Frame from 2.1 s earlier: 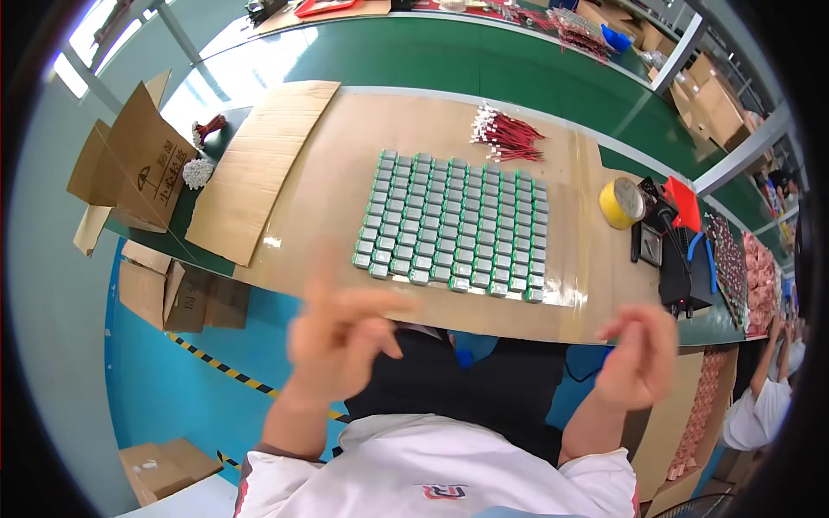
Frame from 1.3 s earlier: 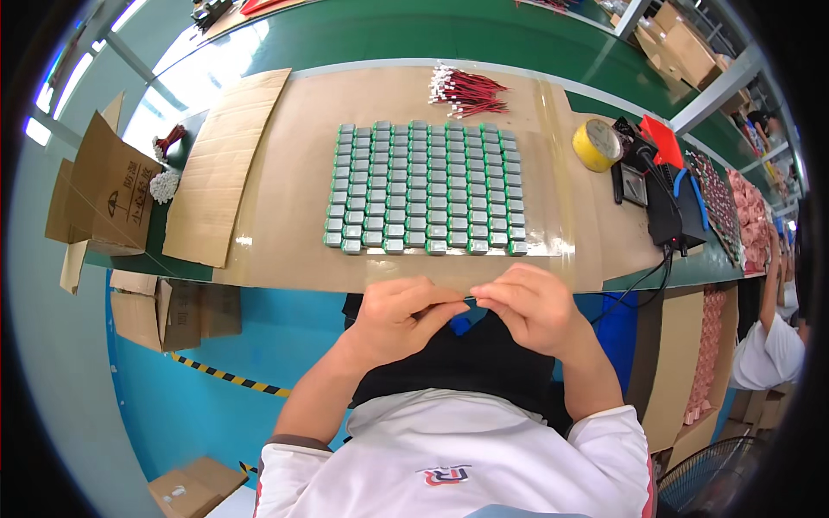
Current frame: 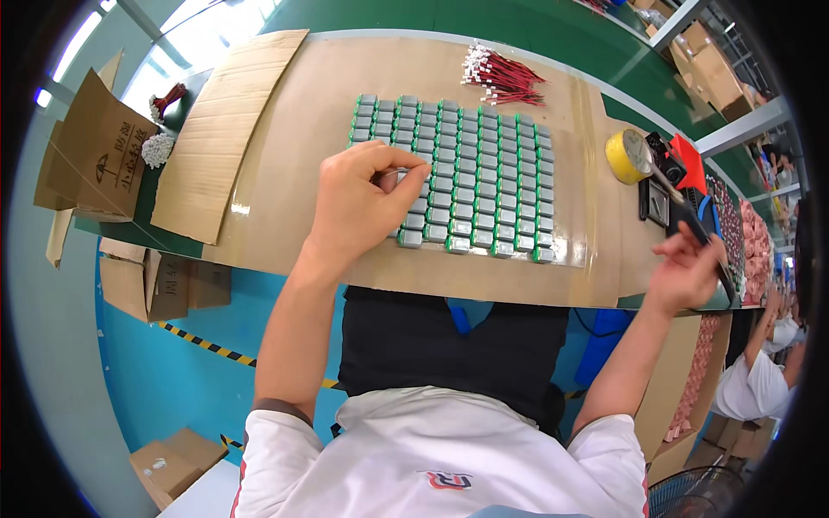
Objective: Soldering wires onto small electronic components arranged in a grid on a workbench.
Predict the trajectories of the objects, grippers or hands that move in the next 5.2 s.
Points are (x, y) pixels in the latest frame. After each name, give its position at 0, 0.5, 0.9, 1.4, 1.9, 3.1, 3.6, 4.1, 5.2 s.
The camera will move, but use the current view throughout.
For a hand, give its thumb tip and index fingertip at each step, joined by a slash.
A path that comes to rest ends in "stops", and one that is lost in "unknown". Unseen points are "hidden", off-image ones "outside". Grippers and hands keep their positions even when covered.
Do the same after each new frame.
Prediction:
black soldering iron: (681, 208) (541, 212) (542, 209) (542, 209) (546, 213) (569, 226) (574, 227) hidden (598, 248)
thin solder wire: (412, 170) (405, 193) (404, 196) (408, 196) (411, 197) (410, 199) (409, 198) (410, 201) (401, 191)
left hand: (418, 172)/(416, 165) (422, 197)/(417, 197) (422, 201)/(416, 200) (421, 200)/(417, 199) (423, 201)/(419, 198) (424, 201)/(426, 199) (423, 202)/(426, 199) (425, 203)/(430, 198) (407, 192)/(407, 194)
right hand: (716, 250)/(704, 226) (561, 227)/(551, 206) (552, 231)/(543, 210) (547, 229)/(538, 209) (547, 228)/(539, 210) (545, 229)/(538, 213) (542, 233)/(535, 216) unknown

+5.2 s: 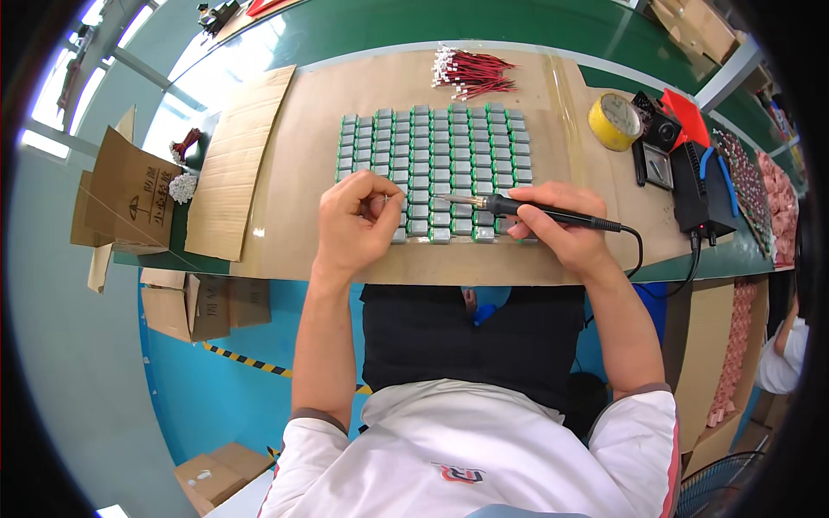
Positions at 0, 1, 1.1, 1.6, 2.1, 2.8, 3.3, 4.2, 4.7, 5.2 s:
thin solder wire: (386, 196) (392, 201) (391, 200) (395, 209) (396, 209) (397, 208) (394, 205) (394, 213) stops
left hand: (392, 195)/(391, 197) (408, 201)/(404, 201) (406, 201)/(404, 202) (408, 209)/(406, 210) (411, 210)/(409, 210) (413, 210)/(413, 207) (411, 206)/(412, 202) (407, 214)/(405, 217) stops

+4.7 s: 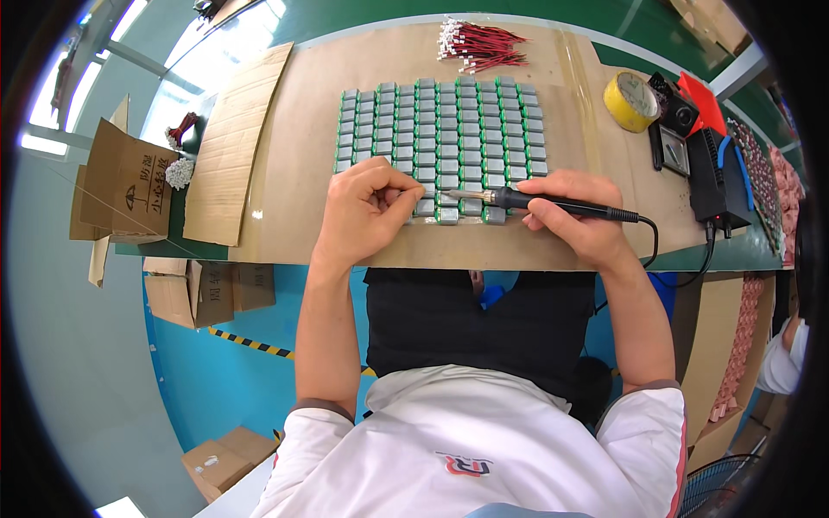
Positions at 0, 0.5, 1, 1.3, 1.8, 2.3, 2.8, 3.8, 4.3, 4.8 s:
thin solder wire: (400, 192) (401, 191) (401, 192) (398, 191) (391, 190) (400, 202) (403, 203) (392, 186) (395, 209) (407, 221)
left hand: (414, 192)/(411, 192) (416, 193)/(413, 191) (417, 193)/(417, 188) (416, 192)/(415, 187) (405, 192)/(397, 192) (414, 205)/(415, 202) (416, 205)/(417, 200) (413, 190)/(413, 181) (405, 211)/(397, 209) (412, 219)/(408, 226)

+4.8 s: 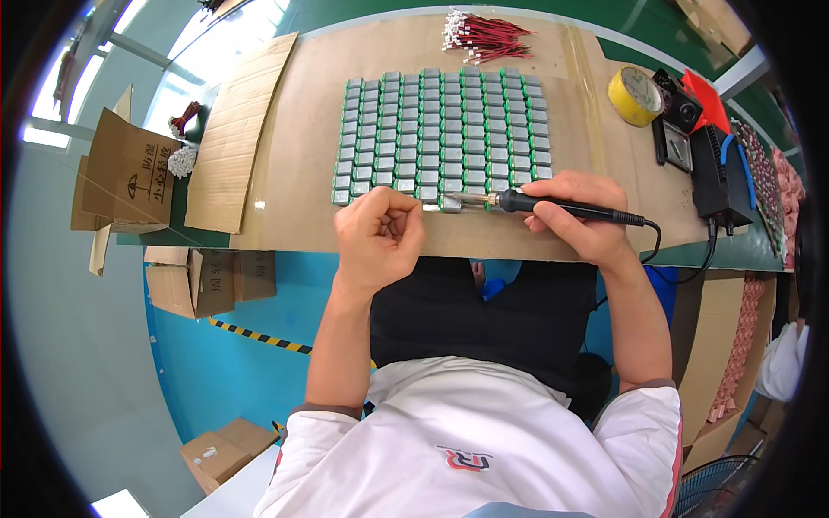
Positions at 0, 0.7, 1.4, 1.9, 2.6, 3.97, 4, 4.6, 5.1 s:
black soldering iron: (527, 202) (525, 203) (526, 201) (526, 208) hidden (560, 156) (565, 145) (523, 135) (559, 95)
thin solder wire: (409, 208) (411, 207) (411, 206) (412, 213) (412, 214) (424, 226) (430, 228) (490, 188) (460, 172)
left hand: (415, 207)/(411, 214) (419, 205)/(415, 212) (419, 204)/(417, 207) (419, 210)/(415, 218) (422, 211)/(416, 219) (436, 220)/(429, 222) (441, 225)/(434, 225) (491, 195)/(484, 194) (469, 170)/(457, 173)

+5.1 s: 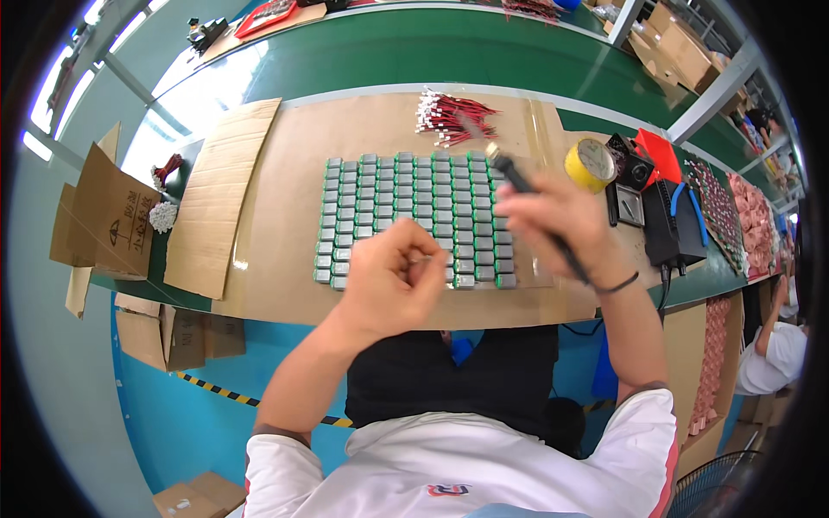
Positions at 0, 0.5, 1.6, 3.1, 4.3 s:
black soldering iron: (521, 184) (489, 144) (515, 152) (502, 161) (504, 160)
thin solder wire: (433, 256) (469, 176) (401, 157) (410, 160) (410, 160)
left hand: (440, 254)/(430, 258) (464, 177)/(453, 186) (398, 156)/(392, 161) (403, 163)/(398, 166) (405, 163)/(400, 165)
right hand: (515, 224)/(508, 207) (483, 183)/(481, 163) (535, 148)/(512, 136) (514, 158)/(500, 149) (520, 156)/(502, 148)

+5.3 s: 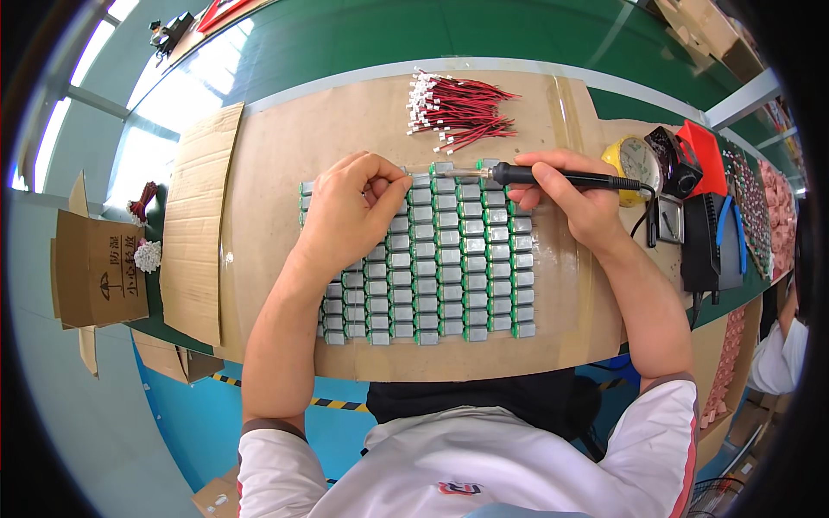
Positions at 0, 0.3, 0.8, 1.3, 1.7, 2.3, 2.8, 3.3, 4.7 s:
thin solder wire: (408, 176) (408, 176) (409, 174) (389, 158) (400, 178) (412, 182) (413, 182) (417, 181) (402, 171)
left hand: (402, 183)/(394, 184) (402, 182)/(395, 183) (403, 181)/(396, 180) (393, 164)/(377, 179) (399, 181)/(389, 186) (408, 186)/(398, 192) (409, 189)/(398, 192) (413, 184)/(402, 183) (412, 174)/(391, 176)

